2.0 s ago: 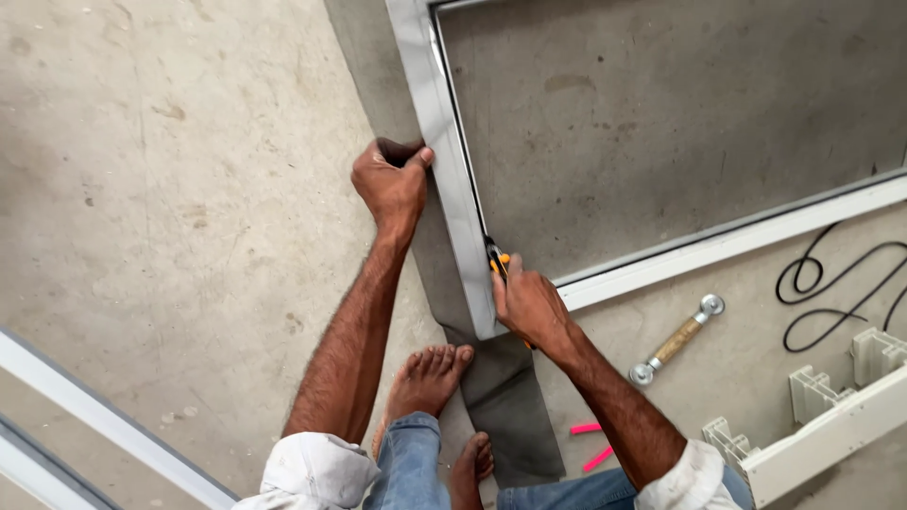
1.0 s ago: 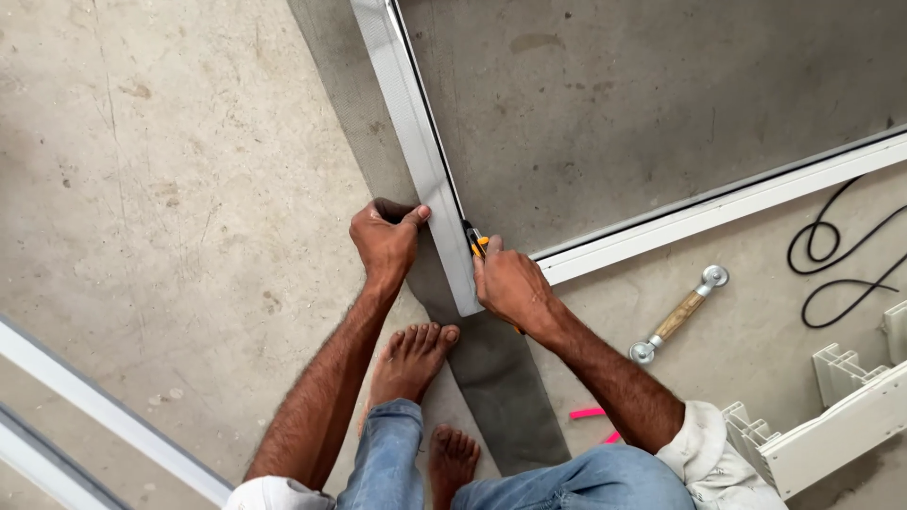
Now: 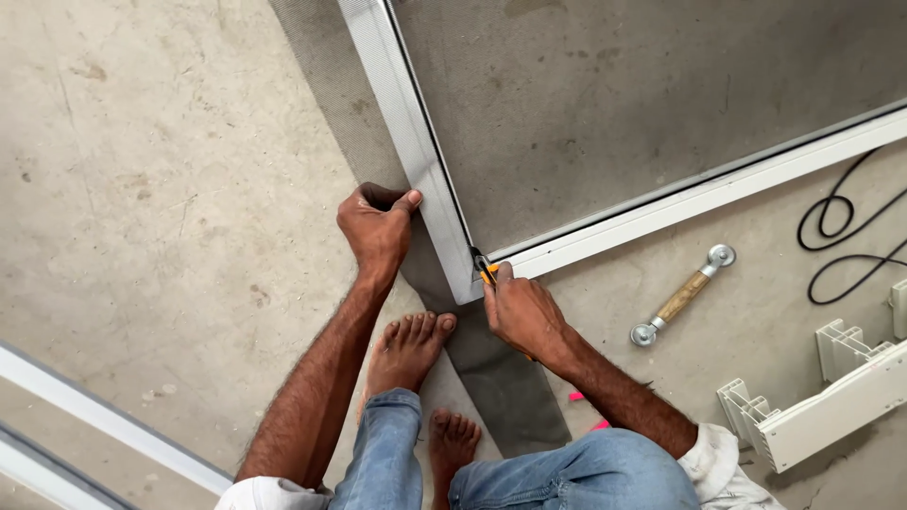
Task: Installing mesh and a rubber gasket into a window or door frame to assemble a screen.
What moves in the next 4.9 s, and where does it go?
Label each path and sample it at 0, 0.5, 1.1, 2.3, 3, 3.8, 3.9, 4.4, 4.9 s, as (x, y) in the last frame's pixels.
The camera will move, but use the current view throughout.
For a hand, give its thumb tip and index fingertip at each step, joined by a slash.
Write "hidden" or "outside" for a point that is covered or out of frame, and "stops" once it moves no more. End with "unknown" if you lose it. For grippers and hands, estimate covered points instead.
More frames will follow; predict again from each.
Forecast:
orange and black utility knife: (492, 278) (503, 293) (498, 283) (481, 251) (485, 259) (485, 256) (487, 254) (481, 254) (478, 247)
left hand: (415, 191)/(402, 201) (417, 194)/(404, 203) (443, 221)/(417, 217) (430, 226)/(417, 231) (427, 222)/(411, 231) stops
right hand: (488, 288)/(505, 284) (497, 302)/(515, 294) (487, 272)/(503, 270) (479, 268)/(495, 261) (491, 275)/(502, 267) (484, 276)/(499, 265) (487, 276)/(503, 264) (476, 271)/(493, 260) (475, 264)/(491, 260)

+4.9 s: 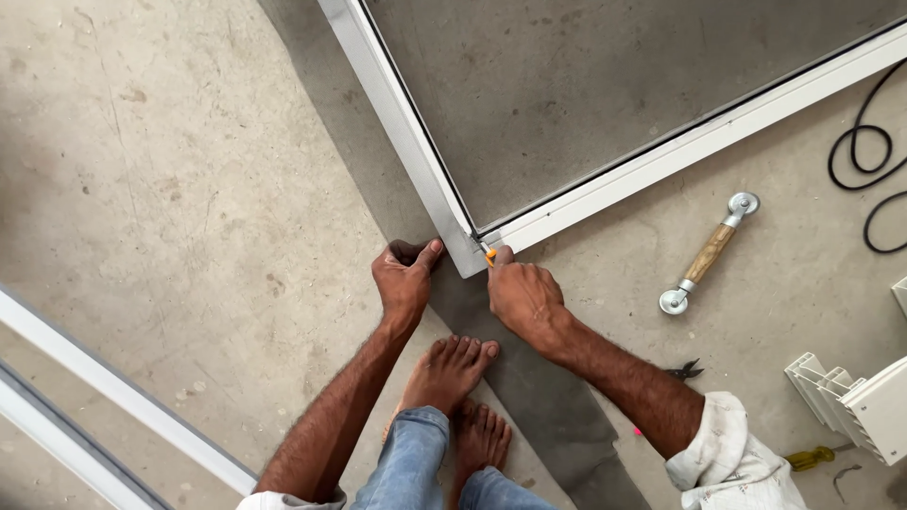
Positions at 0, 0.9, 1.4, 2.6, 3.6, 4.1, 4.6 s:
orange and black utility knife: (492, 256) (537, 219) (532, 217) (785, 129) (715, 302) stops
pink-handled cutting pliers: (677, 377) (677, 377) (677, 377) (677, 377) (668, 375) (748, 197) (502, 144)
long strip of excess grey mesh: (446, 286) (443, 281) (427, 278) (451, 274) (458, 285) (508, 258) (508, 258)
left hand: (435, 243)/(424, 254) (431, 249)/(422, 260) (426, 246)/(419, 257) (422, 248)/(420, 258) (438, 264)/(437, 275) (601, 295)/(594, 232) (488, 168)/(506, 203)
right hand: (490, 272)/(505, 267) (516, 228)/(518, 224) (515, 219)/(517, 212) (770, 162)/(791, 154) (664, 392)/(685, 387) (676, 250)/(665, 233) (513, 275)/(513, 140)

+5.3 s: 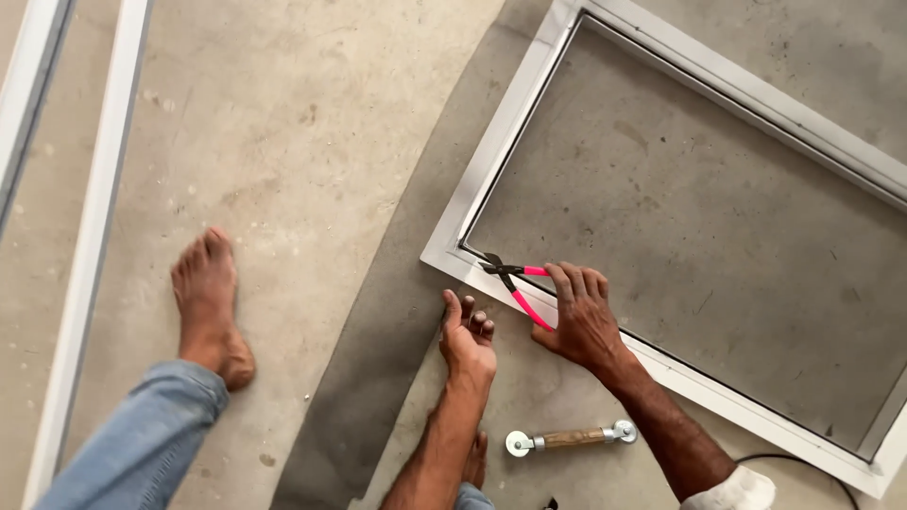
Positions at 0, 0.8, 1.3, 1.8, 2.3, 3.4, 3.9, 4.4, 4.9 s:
long strip of excess grey mesh: (410, 295) (414, 274) (413, 272) (414, 271) (412, 266) (411, 266) (408, 265) stops
left hand: (443, 297)/(459, 297) (455, 288)/(463, 283) (456, 288)/(463, 281) (455, 284)/(463, 279) (455, 281)/(462, 276) (455, 278)/(461, 274) (453, 277)/(459, 273) stops
right hand: (540, 327)/(553, 267) (542, 319)/(544, 266) (541, 320)/(543, 265) (541, 320)/(542, 272) (532, 319)/(539, 269) (529, 315)/(536, 270) (528, 316)/(536, 269) (527, 316)/(539, 265) (532, 307)/(536, 263)

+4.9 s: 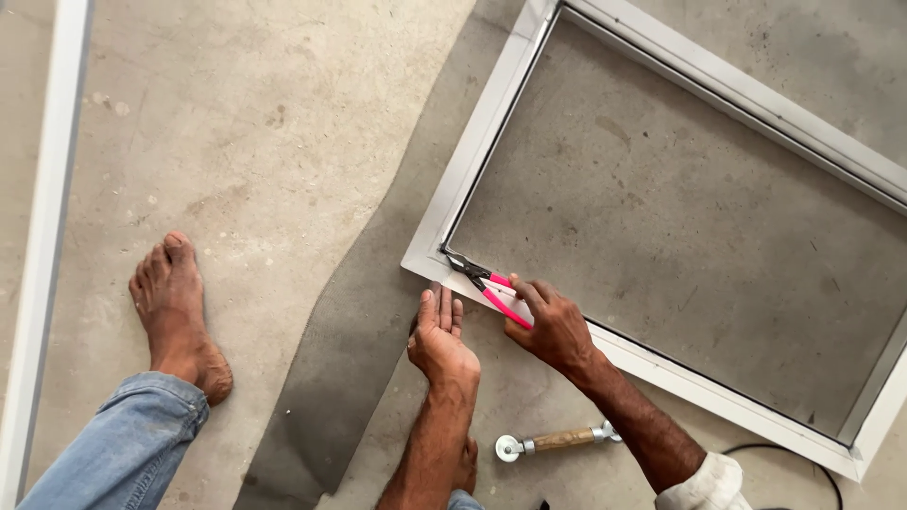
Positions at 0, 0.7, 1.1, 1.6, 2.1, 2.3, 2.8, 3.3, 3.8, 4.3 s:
pink-handled cutting pliers: (489, 286) (487, 279) (484, 278) (509, 258) (489, 252) (495, 252) (486, 242) (530, 205) (612, 181) (818, 44)
long strip of excess grey mesh: (380, 293) (378, 289) (376, 297) (393, 237) (372, 251) (371, 249) (365, 243) (278, 144) outside outside
left hand: (423, 295)/(431, 288) (424, 290)/(431, 283) (409, 297)/(419, 288) (278, 235)/(270, 225) (419, 244)/(423, 240) (416, 240)/(417, 231) (413, 236)/(419, 227) (305, 157)/(308, 140) outside (492, 128)/(515, 80)
right hand: (511, 323)/(514, 279) (509, 313)/(515, 263) (508, 313)/(510, 265) (531, 298)/(539, 248) (496, 296)/(523, 237) (493, 303)/(528, 247) (488, 292)/(519, 234) (506, 258)/(546, 218) (588, 214)/(614, 173) (862, 47)/(774, 42)

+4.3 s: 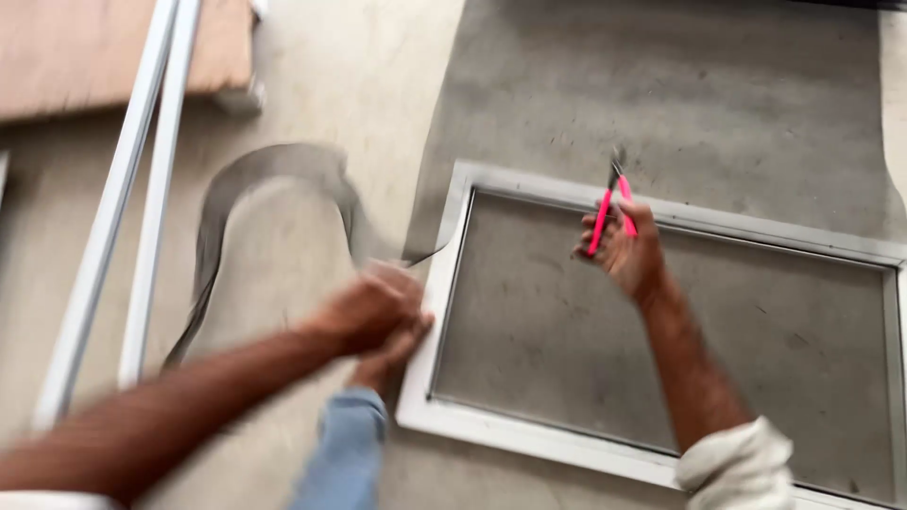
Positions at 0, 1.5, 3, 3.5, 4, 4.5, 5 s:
pink-handled cutting pliers: (614, 201) (498, 269) (500, 269) (490, 300) (476, 310) (484, 321) (488, 285)
long strip of excess grey mesh: (298, 163) (315, 150) (316, 146) (338, 128) (338, 128) (338, 128) (349, 152)
left hand: (433, 308)/(439, 276) (430, 262)/(425, 269) (430, 242)/(426, 251) (449, 251)/(454, 240) (460, 307)/(453, 321) (464, 330)/(462, 323) (458, 258)/(457, 258)
right hand: (632, 200)/(594, 204) (481, 302)/(517, 276) (489, 296)/(517, 275) (465, 311)/(481, 319) (472, 325)/(468, 334) (481, 329)/(457, 310) (495, 289)/(478, 289)

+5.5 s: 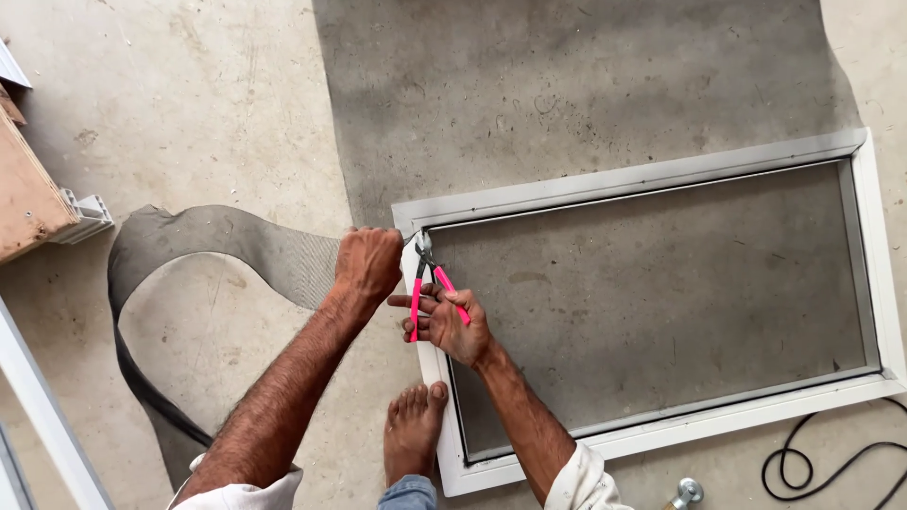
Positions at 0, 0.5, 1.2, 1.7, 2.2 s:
pink-handled cutting pliers: (431, 279) (429, 277) (427, 273) (429, 276) (502, 332)
long strip of excess grey mesh: (164, 232) (165, 232) (165, 232) (168, 235) (195, 234)
left hand: (381, 247)/(384, 256) (377, 246)/(380, 257) (374, 241)/(375, 254) (370, 236)/(371, 250) (400, 269)/(391, 278)
right hand: (452, 289)/(413, 287) (453, 286)/(405, 284) (440, 286)/(406, 281) (441, 299)/(412, 288) (517, 355)/(474, 326)

